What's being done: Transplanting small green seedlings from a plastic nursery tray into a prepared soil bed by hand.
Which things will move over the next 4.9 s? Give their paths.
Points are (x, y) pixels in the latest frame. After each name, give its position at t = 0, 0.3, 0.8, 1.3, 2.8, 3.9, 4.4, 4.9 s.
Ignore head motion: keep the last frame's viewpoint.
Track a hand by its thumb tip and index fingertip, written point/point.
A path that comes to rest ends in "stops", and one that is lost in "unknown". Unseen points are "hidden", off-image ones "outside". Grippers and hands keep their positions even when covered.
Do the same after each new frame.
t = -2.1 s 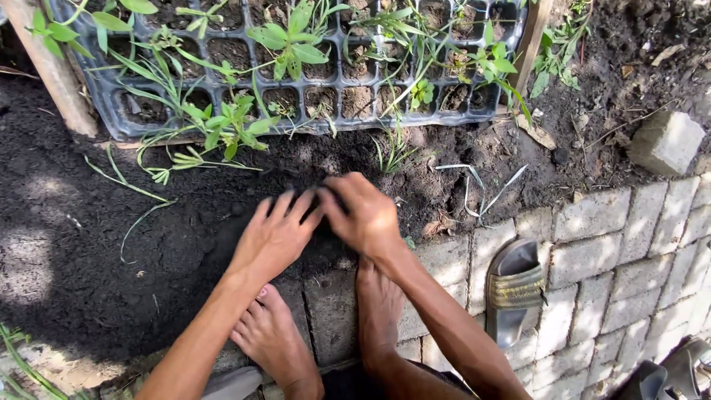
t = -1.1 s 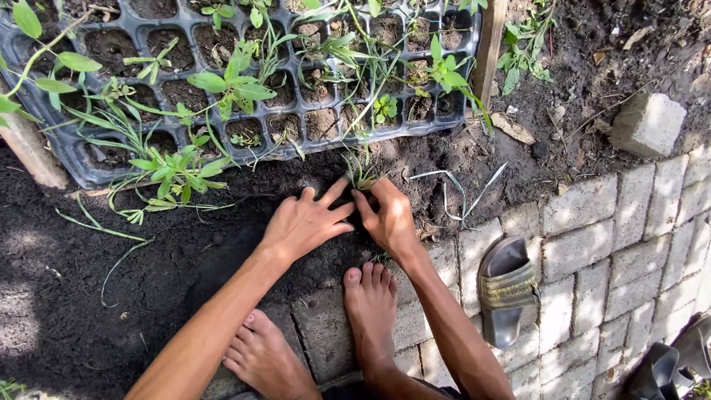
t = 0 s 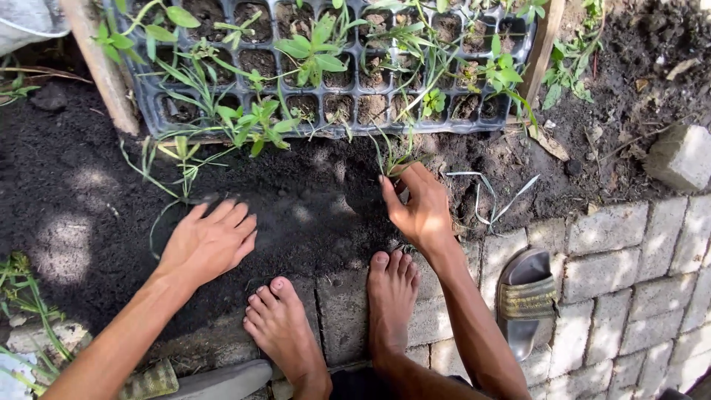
grassy seedling tuft: (394, 161) (362, 161) (378, 159) (367, 155) (334, 179) (363, 169) (364, 164) (386, 163)
left hand: (253, 232)/(250, 222) (244, 229)/(241, 220) (239, 215)/(229, 212) (241, 214)/(233, 211) (227, 243)/(223, 229) (200, 240)/(164, 220) (338, 213)/(331, 183) (356, 203)/(348, 163)
right hand: (384, 177)/(383, 178) (360, 179)/(365, 177) (373, 179)/(375, 181) (364, 177)/(366, 176) (342, 202)/(341, 195) (357, 189)/(360, 188) (364, 182)/(363, 179) (378, 180)/(377, 174)

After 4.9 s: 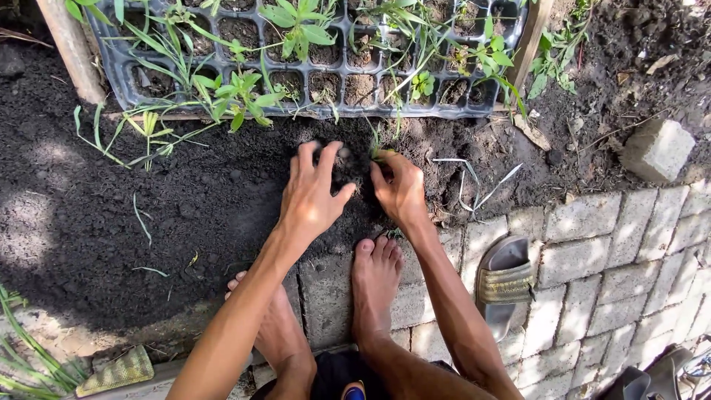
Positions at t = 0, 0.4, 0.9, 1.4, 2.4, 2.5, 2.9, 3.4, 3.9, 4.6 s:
grassy seedling tuft: (378, 149) (372, 151) (355, 156) (364, 151) stops
small short-leaved seedling: (167, 147) (167, 147) (167, 147) (150, 157) (335, 167) (339, 163) (333, 169) (331, 169) (334, 168) (338, 166)
yellow-green forked seedling: (149, 129) (149, 129) (149, 129) (149, 129) (149, 129) (149, 129) (149, 129) (149, 129) (149, 129) (174, 142)
left hand: (349, 187)/(341, 146) (357, 182)/(358, 139) (314, 213)/(305, 181) (189, 231)/(130, 217) (312, 195)/(309, 162) (322, 196)/(315, 154) (323, 199)/(310, 154) (324, 183)/(326, 159) (275, 214)/(267, 193) (196, 208)/(108, 191)
right hand: (370, 165)/(370, 159) (373, 167)/(373, 159) (361, 184)/(357, 168) (194, 147)/(179, 136) (338, 177)/(331, 169) (342, 174)/(338, 165) (332, 174)/(324, 166) (330, 172)/(326, 164) (290, 185)/(295, 158) (168, 158)/(168, 149)

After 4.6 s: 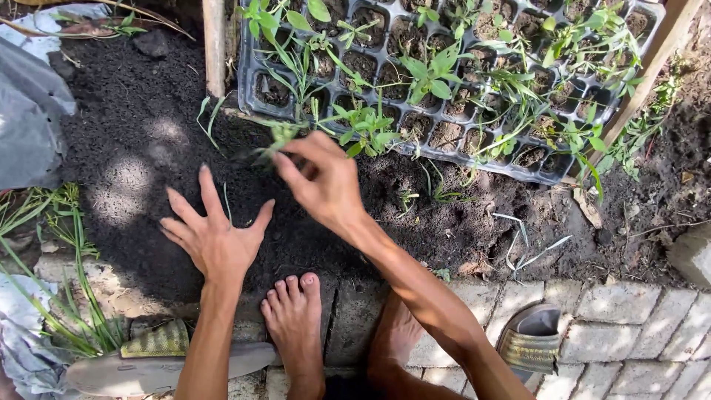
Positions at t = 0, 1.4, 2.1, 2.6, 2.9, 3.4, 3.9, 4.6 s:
yellow-green forked seedling: (278, 141) (376, 198) (389, 186) stops
seedling with long thin leaves: (208, 122) (208, 122) (208, 122) (263, 138) (339, 181) (338, 178) (342, 177) (331, 179)
left hand: (269, 202)/(203, 171) (365, 217)/(367, 172) (269, 239)/(187, 211) (279, 194)/(204, 153) (282, 194)/(270, 165) (313, 218)/(310, 188) (333, 228)/(327, 189) (298, 224)/(257, 176)
right hand: (278, 158)/(279, 150) (378, 204)/(377, 189) (282, 186)/(285, 166) (265, 161)/(262, 151) (340, 198)/(338, 189) (341, 194)/(338, 192) (350, 206)/(345, 187) (338, 235)/(338, 191)

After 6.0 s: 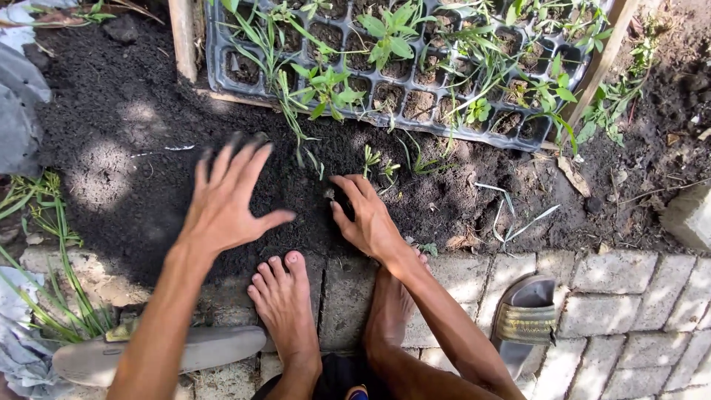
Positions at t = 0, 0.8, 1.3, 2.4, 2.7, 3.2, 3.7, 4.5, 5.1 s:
yellow-green forked seedling: (370, 159) (370, 159) (370, 159) (370, 159) (370, 159) (370, 159) (370, 159) (332, 170) (358, 176)
left hand: (293, 218)/(271, 146) (300, 208)/(283, 145) (318, 208)/(288, 147) (324, 197)/(300, 148) (328, 204)/(325, 157) (306, 188)/(310, 169) (307, 192)/(298, 165) (344, 199)/(334, 177) (343, 193)/(349, 170)
right hand: (333, 206)/(330, 175) (312, 214)/(327, 178) (328, 199)/(337, 176) (338, 197)/(347, 164) (334, 217)/(339, 169) (323, 212)/(322, 166) (355, 208)/(364, 182) (349, 181)/(348, 170) (352, 208)/(352, 172)

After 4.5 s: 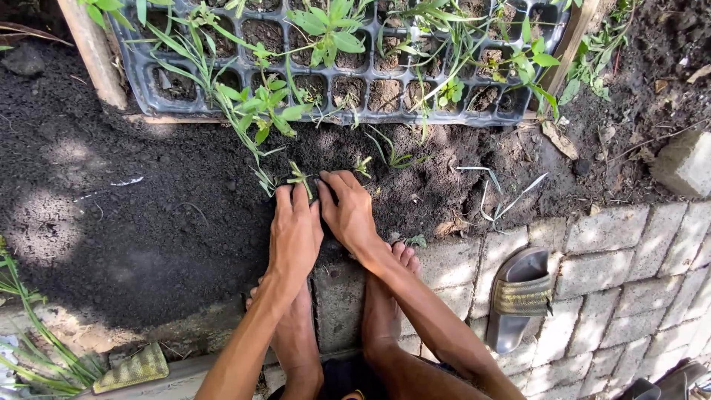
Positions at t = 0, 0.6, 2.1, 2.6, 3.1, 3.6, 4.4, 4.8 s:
yellow-green forked seedling: (299, 177) (329, 180) (311, 151) stops
left hand: (318, 204)/(304, 181) (317, 198)/(319, 172) (370, 187)/(372, 159) (363, 173)/(369, 151) (364, 175)/(370, 157) (324, 211)/(330, 190) (259, 205)/(257, 185) (212, 279)/(211, 246)
right hand: (320, 184)/(318, 173) (329, 212)/(323, 174) (382, 182)/(391, 152) (382, 167)/(384, 159) (374, 176)/(382, 152) (378, 183)/(386, 154) (397, 217)/(398, 185) (510, 263)/(468, 216)

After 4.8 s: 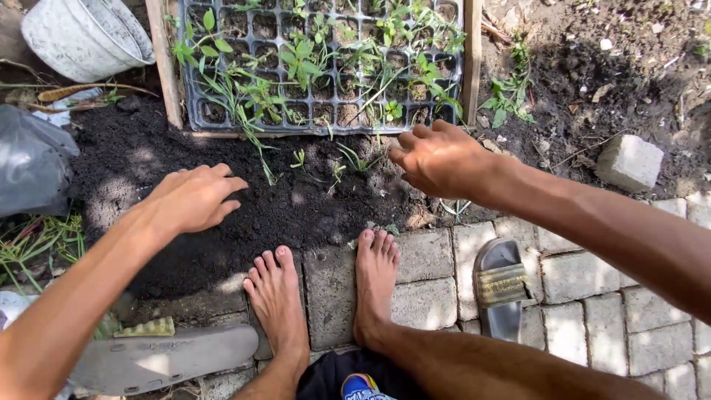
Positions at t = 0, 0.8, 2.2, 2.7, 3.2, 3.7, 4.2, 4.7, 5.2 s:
yellow-green forked seedling: (299, 159) (299, 159) (299, 159) (299, 159) (299, 159) (299, 159) (299, 159) (303, 140) (312, 137)
seedling with long thin leaves: (268, 171) (278, 163) (291, 154) (282, 159) (279, 156) (246, 130) (220, 136) stops
left hand: (234, 206)/(236, 190) (216, 208)/(235, 197) (270, 194)/(277, 178) (273, 199)/(278, 179) (244, 209)/(243, 192) (231, 199)/(232, 189) (275, 182)/(281, 171) (309, 181)/(304, 174) (310, 184)/(309, 170)
right hand: (444, 165)/(409, 140) (280, 171)/(284, 165) (286, 158)/(289, 156) (282, 164)/(283, 157) (280, 156)/(283, 152) (254, 126)/(249, 119) (323, 164)/(326, 163) (306, 151)/(306, 145) (312, 151)/(315, 152)

